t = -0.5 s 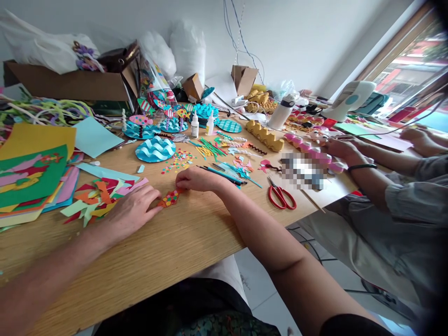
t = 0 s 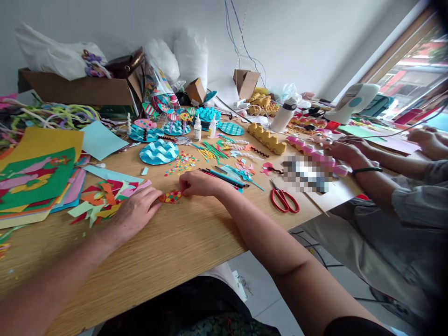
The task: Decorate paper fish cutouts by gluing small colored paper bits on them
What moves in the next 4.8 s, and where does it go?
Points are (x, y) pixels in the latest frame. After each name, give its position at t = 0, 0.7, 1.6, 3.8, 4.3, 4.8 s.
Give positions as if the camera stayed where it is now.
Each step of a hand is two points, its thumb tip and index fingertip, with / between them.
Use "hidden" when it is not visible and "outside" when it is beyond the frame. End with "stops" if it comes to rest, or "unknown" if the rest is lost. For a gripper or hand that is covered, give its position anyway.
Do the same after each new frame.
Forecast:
orange paper fish with colored dots: (171, 197) (166, 189) (158, 188) (32, 191) stops
pink paper fish cutout: (16, 182) (16, 182) (16, 182) (11, 184) (12, 178) (36, 149)
left hand: (160, 202)/(164, 197) (155, 188)/(158, 183) (150, 186)/(146, 192) (22, 171)/(23, 168) (26, 174)/(20, 176) (47, 150)/(50, 147)
right hand: (186, 193)/(184, 192) (178, 187)/(175, 186) (176, 185)/(175, 182) (181, 187)/(179, 190) (181, 188)/(178, 190) (180, 177)/(177, 179)

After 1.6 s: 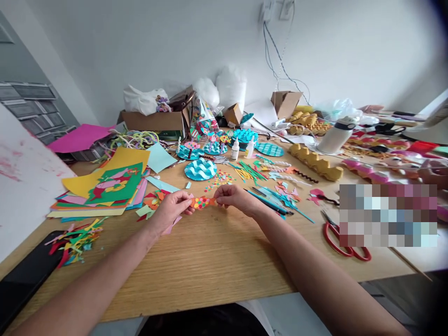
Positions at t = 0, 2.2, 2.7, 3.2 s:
orange paper fish with colored dots: (202, 203) (119, 192) stops
pink paper fish cutout: (106, 185) (108, 185) (109, 181) (129, 164)
left hand: (198, 200)/(192, 204) (114, 176)/(114, 174) (116, 179)/(112, 179) (134, 165)/(134, 162)

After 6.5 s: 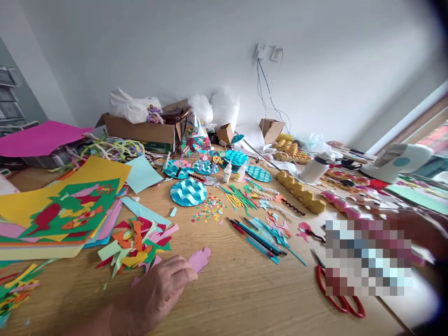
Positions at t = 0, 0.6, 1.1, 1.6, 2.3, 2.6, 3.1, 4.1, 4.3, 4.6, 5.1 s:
small white glue bottle: (227, 173) (227, 173) (228, 164) (207, 222) (244, 226) (231, 229) (216, 244) (209, 252) (208, 252) (205, 254) (203, 250)
left hand: (177, 278)/(198, 283) (179, 279)/(204, 281) (179, 264)/(203, 265) (198, 235)/(203, 217) (198, 255)/(202, 252) (177, 274)/(194, 275) (180, 281)/(194, 274) (181, 283)/(200, 277) (181, 283)/(198, 277) (182, 283)/(198, 277) (182, 284)/(195, 279)

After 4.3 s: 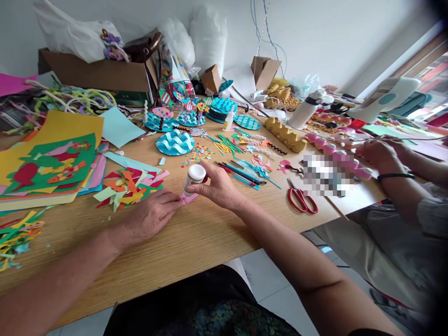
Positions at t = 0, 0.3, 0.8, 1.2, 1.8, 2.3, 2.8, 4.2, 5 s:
right hand: (184, 189)/(194, 182) (184, 190)/(194, 184) (182, 191)/(189, 181) (190, 179)/(200, 173) (182, 190)/(191, 182) (182, 190)/(193, 183) (182, 190)/(191, 184) (181, 188)/(186, 178) (181, 189)/(186, 178)

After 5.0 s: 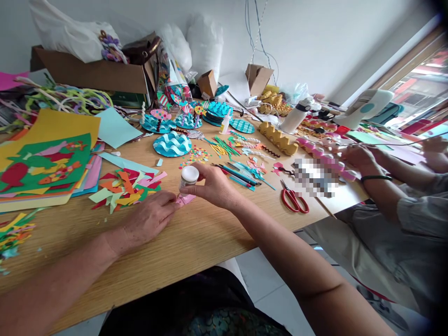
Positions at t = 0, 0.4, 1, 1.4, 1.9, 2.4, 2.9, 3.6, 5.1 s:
small white glue bottle: (188, 179) (195, 181) (192, 182) (188, 178) (186, 178) (186, 179) (191, 179) (190, 174) (195, 172)

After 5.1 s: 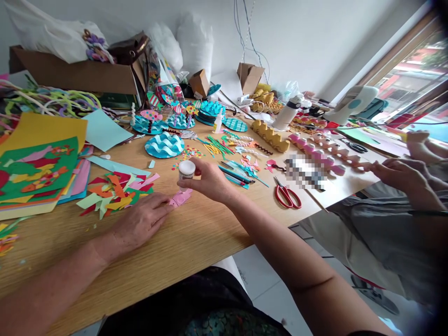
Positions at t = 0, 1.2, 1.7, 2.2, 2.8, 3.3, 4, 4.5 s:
small white glue bottle: (186, 173) (183, 175) (186, 173) (187, 172) (180, 177) (180, 183) (185, 182) (188, 179)
right hand: (176, 185)/(182, 174) (175, 185)/(183, 179) (179, 184)/(184, 176) (178, 183)/(184, 174) (173, 189)/(179, 179) (174, 195)/(180, 185) (176, 195)/(183, 185) (182, 190)/(189, 181)

